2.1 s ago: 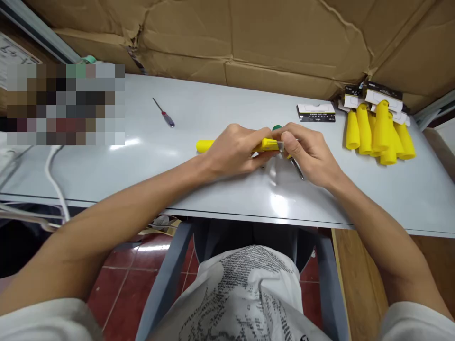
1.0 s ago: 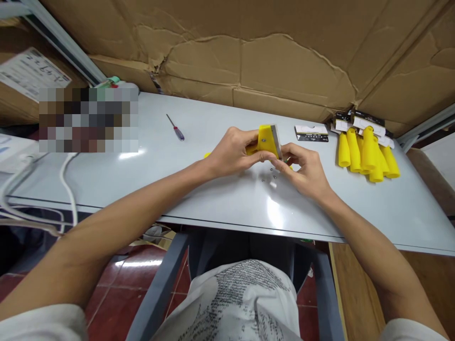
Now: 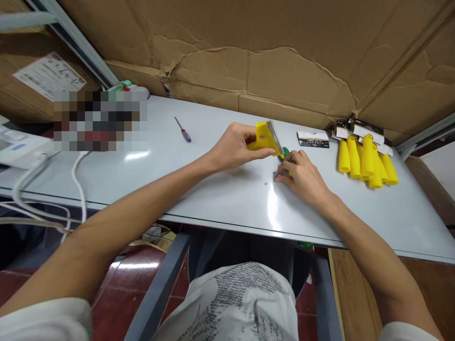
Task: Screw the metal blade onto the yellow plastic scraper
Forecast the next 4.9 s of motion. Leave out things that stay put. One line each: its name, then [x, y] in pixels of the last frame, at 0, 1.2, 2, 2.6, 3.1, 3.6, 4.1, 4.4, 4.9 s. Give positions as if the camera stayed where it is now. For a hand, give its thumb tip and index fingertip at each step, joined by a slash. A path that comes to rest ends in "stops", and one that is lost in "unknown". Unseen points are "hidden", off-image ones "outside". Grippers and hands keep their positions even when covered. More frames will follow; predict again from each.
yellow plastic scraper with metal blade: hidden [266, 135] [270, 169] [260, 124] [261, 130] [272, 145] stops
small metal screw: [266, 183] [266, 183] [266, 183] [266, 183] [265, 178] [278, 163] [277, 161] stops
right hand: [277, 178]/[278, 173] [285, 166]/[283, 167] [280, 167]/[281, 167] [272, 177]/[268, 177] [270, 176]/[268, 178] [283, 163]/[280, 162] [285, 160]/[281, 159] [283, 163]/[282, 160] [283, 163]/[284, 161]

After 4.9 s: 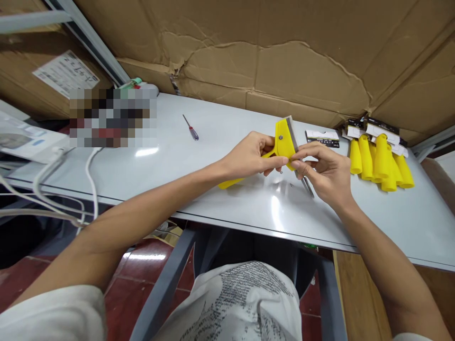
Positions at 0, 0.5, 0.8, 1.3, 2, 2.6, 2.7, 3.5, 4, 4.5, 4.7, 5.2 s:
yellow plastic scraper with metal blade: [283, 142] [284, 144] [284, 144] [281, 146] [279, 179] [280, 184] [280, 184] [281, 190] stops
green and yellow screwdriver: [301, 175] [301, 175] [301, 175] [303, 165] [330, 138] [321, 141] [320, 141] [314, 147] [315, 153] [318, 154] [314, 150] [310, 148]
left hand: [297, 165]/[287, 165] [288, 167]/[285, 169] [296, 170]/[290, 163] [291, 166]/[283, 160] [281, 178]/[278, 173] [280, 176]/[274, 175] [279, 175]/[274, 175] [282, 177]/[276, 180] stops
right hand: [293, 163]/[293, 161] [289, 166]/[299, 162] [292, 164]/[298, 163] [297, 166]/[296, 147] [325, 141]/[358, 109] [311, 150]/[347, 115] [309, 150]/[346, 115] [322, 149]/[340, 125] [323, 151]/[339, 127] [325, 150]/[345, 130] [340, 145]/[335, 122] [326, 149]/[332, 121]

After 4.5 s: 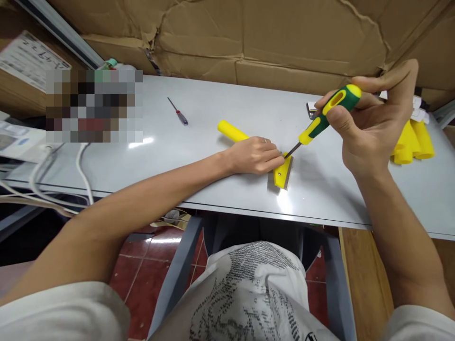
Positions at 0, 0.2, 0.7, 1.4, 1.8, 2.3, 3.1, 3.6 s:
green and yellow screwdriver: [321, 121] [315, 117] [311, 115] [318, 120] [320, 121] [318, 120] stops
right hand: [329, 116]/[356, 85] [348, 106]/[342, 75] [330, 115]/[338, 74] [333, 117]/[348, 84] [320, 123]/[352, 85] [326, 119]/[346, 86] [333, 117]/[335, 80] [332, 120]/[338, 79]

